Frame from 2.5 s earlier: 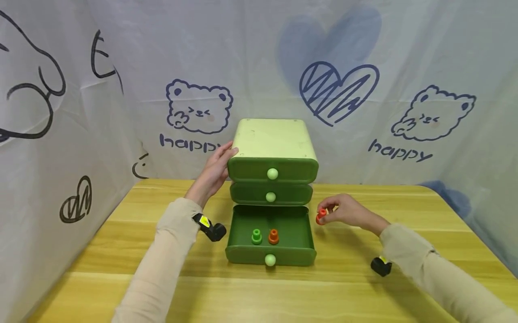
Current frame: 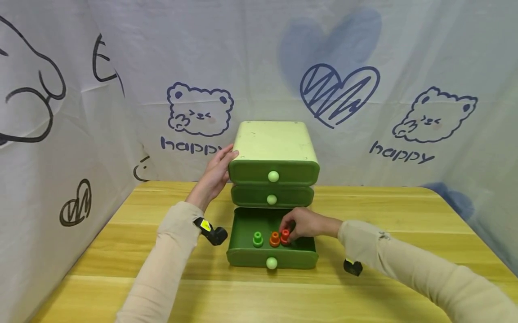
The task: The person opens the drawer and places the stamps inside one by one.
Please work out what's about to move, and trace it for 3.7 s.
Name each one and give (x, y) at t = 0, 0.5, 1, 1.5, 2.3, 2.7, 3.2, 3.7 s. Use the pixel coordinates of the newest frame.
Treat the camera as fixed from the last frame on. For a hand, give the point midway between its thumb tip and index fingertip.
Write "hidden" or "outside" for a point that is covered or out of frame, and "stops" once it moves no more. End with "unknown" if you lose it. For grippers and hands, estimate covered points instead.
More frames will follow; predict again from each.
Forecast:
green drawer with round knob: (272, 245) (272, 245) (272, 245) (272, 245) (272, 245) (271, 244) (273, 235) (272, 221)
right hand: (282, 234) (282, 234) (277, 222) (265, 247) (270, 270) (269, 266) (270, 249) (268, 228)

